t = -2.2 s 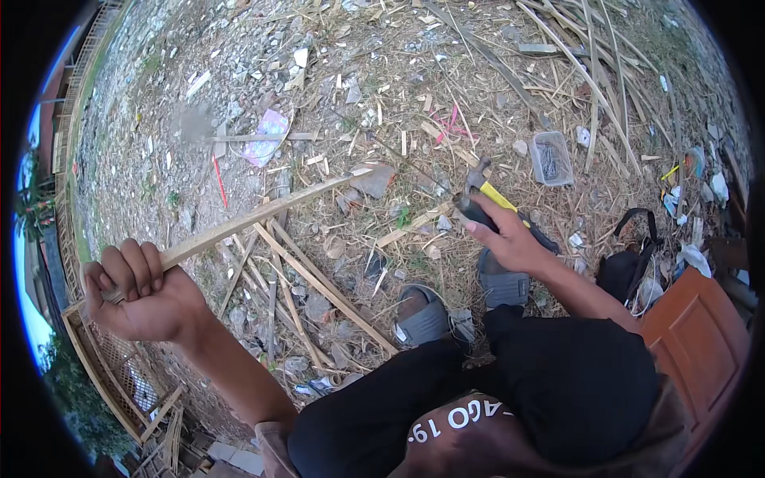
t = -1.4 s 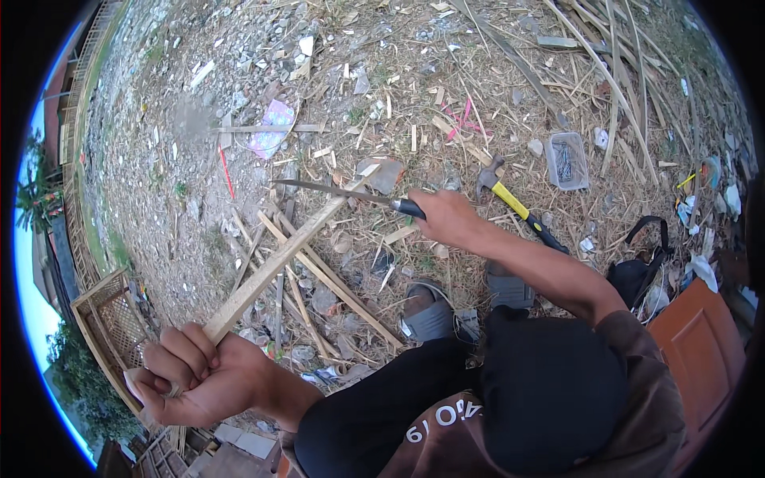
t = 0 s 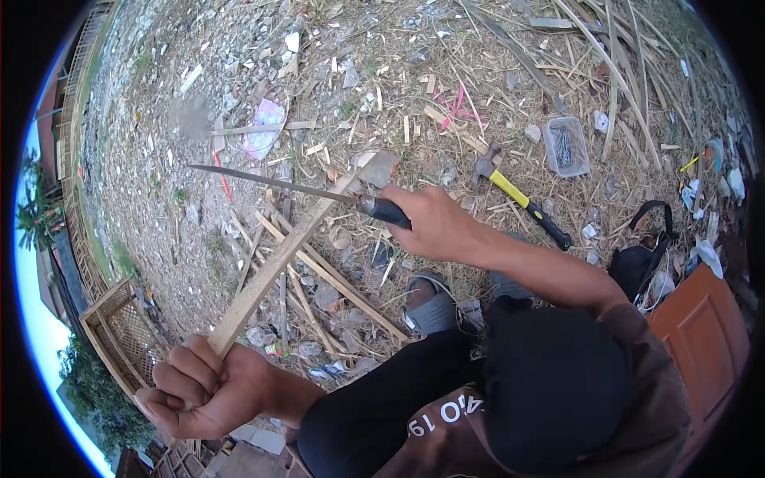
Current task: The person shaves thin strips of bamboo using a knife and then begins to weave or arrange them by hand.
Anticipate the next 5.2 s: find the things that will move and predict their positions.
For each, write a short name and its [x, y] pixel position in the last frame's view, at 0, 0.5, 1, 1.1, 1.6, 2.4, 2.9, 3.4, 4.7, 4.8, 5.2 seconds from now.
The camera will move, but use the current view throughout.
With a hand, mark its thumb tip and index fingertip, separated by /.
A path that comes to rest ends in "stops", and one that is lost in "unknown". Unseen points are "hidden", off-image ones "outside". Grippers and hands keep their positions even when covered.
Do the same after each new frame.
long knife with black handle: [313, 191] [334, 174] [365, 176] [359, 172] [297, 169] [375, 194] [369, 198] [352, 177] [375, 193] [393, 181] [393, 184]
flat bamboo strip: [275, 263] [266, 256] [261, 257] [254, 254] [242, 290] [242, 298] [245, 295] [245, 299] [255, 288] [256, 285] [261, 277]
left hand: [142, 403]/[185, 405] [130, 372]/[175, 381] [113, 355]/[158, 364] [112, 351]/[154, 360] [107, 374]/[152, 380] [120, 368]/[167, 381] [108, 358]/[161, 374] [117, 368]/[164, 383] [120, 370]/[156, 384] unknown
right hand: [407, 226]/[398, 208] [405, 215]/[395, 194] [424, 213]/[421, 198] [416, 213]/[414, 200] [396, 257]/[395, 210] [424, 227]/[430, 212] [412, 224]/[418, 207] [401, 222]/[414, 211] [416, 228]/[423, 215] [427, 204]/[437, 195] [426, 214]/[440, 207]

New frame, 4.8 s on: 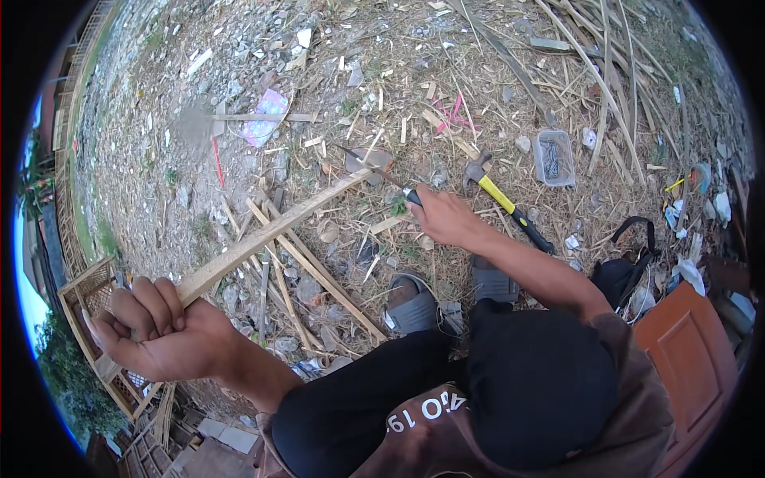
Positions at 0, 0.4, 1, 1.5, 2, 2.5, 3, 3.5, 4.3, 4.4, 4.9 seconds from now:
long knife with black handle: [382, 174] [382, 177] [356, 183] [307, 208] [367, 168] [338, 188] [321, 202] [294, 244] [413, 153] [401, 171] [373, 192]
flat bamboo strip: [245, 251] [250, 245] [263, 242] [267, 252] [276, 248] [262, 252] [264, 255] [258, 256] [234, 195] [233, 204] [231, 227]
right hand: [414, 198]/[424, 191] [413, 208]/[427, 203] [392, 206]/[401, 196] [363, 239]/[378, 224] [399, 193]/[409, 189] [381, 217]/[396, 208] [372, 226]/[382, 215] [367, 254]/[376, 237] [434, 203]/[446, 199] [430, 213]/[440, 207] [399, 227]/[408, 216]

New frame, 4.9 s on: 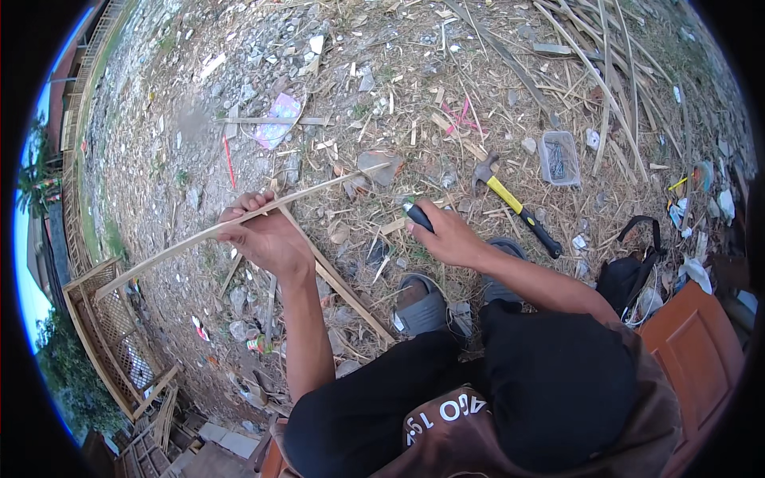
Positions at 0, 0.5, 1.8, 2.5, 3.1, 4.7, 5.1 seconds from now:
long knife with black handle: [385, 191] [404, 171] [406, 172] [358, 188] [371, 181] [374, 186] [385, 182]
flat bamboo strip: [245, 217] [258, 216] [269, 209] [257, 233] [259, 240] [262, 233] [262, 228]
left hand: [212, 242]/[235, 211] [226, 239]/[248, 228] [225, 230]/[250, 227] [228, 242]/[248, 237] [233, 244]/[261, 243] [221, 250]/[240, 238] [225, 240]/[242, 231]
right hand: [410, 225]/[419, 215] [415, 194]/[425, 189] [418, 195]/[425, 191] [398, 220]/[409, 213] [392, 201]/[402, 197] [401, 213]/[412, 208] [401, 205]/[416, 202]

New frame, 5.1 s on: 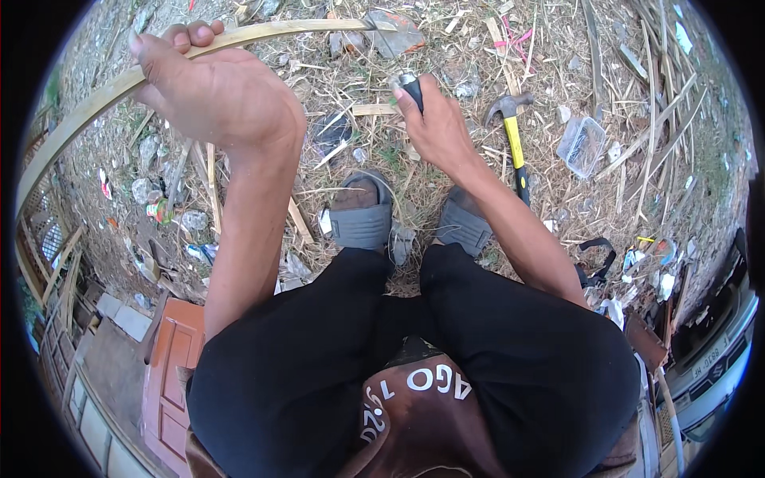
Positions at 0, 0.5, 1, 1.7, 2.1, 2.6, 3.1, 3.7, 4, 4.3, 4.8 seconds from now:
long knife with black handle: [391, 56] [411, 45] [429, 47] [319, 89] [351, 69] [397, 54] [419, 52] [368, 66] [412, 63] [426, 59] [362, 73]
flat bamboo strip: [197, 49] [157, 75] [160, 84] [216, 168] [236, 150] [244, 151] [244, 132] [240, 150] [257, 142] [252, 134] [239, 137]
left hand: [129, 63]/[164, 50] [148, 45]/[169, 54] [137, 46]/[187, 65] [177, 150]/[222, 143] [184, 146]/[225, 140] [192, 178]/[219, 156] [175, 181]/[219, 155] [170, 285]/[220, 152] [164, 271]/[236, 167] [148, 208]/[231, 161] [146, 163]/[213, 154]
right hand: [399, 91]/[414, 96] [430, 98]/[445, 108] [444, 108]/[452, 113] [370, 153]/[393, 135] [390, 128]/[410, 123] [424, 96]/[441, 100] [433, 94]/[449, 102] [408, 106]/[432, 108] [425, 99]/[445, 102] [433, 96]/[452, 104] [418, 115]/[434, 115]

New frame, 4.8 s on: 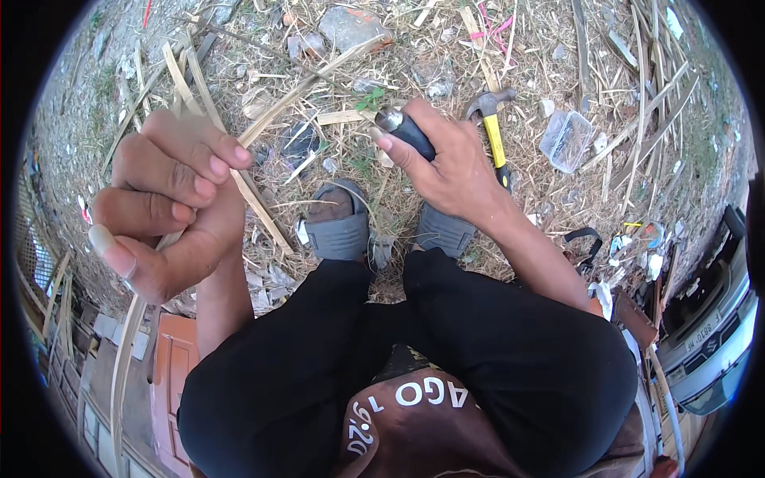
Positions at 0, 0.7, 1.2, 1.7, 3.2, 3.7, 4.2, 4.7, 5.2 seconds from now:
long knife with black handle: [329, 81] [391, 60] [392, 72] [450, 92] hidden [532, 139] [428, 31] [212, 107] [172, 133]
flat bamboo strip: [191, 203] [180, 188] [173, 201] [223, 94] [321, 183] [241, 194] [111, 225] hidden [45, 250]
left hand: [105, 263]/[170, 222] [104, 203]/[162, 195] [105, 194]/[161, 189] unknown
right hand: [393, 126]/[411, 122] [412, 111]/[431, 116] [411, 124]/[430, 130] [442, 141]/[452, 147] unknown

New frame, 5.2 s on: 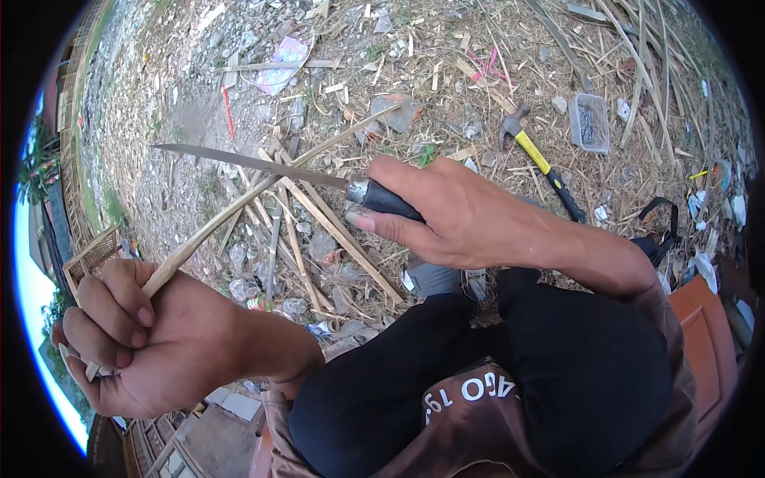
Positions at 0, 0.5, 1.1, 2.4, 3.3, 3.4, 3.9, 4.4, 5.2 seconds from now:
long knife with black handle: [299, 174] [325, 144] [366, 119] [397, 113] [406, 126] [390, 136] [415, 118] [366, 148] [359, 137]
flat bamboo strip: [233, 208] [239, 207] [248, 191] [270, 200] [267, 197] [263, 191] [251, 207] [244, 220] [273, 209]
left hand: [72, 361]/[97, 364] [83, 372]/[123, 384] [75, 354]/[111, 373] [95, 374]/[102, 374] [93, 360]/[101, 362] [95, 361]/[99, 358] [99, 353]/[91, 338] [92, 381]/[90, 355] [114, 426]/[93, 407]
right hand: [364, 237]/[389, 211] [381, 196]/[395, 178] [432, 160]/[433, 158] [446, 149]/[444, 145] [445, 164]/[448, 160] [446, 166]/[450, 162] [451, 153]/[453, 148] [416, 186]/[422, 166] [403, 173]/[416, 162]

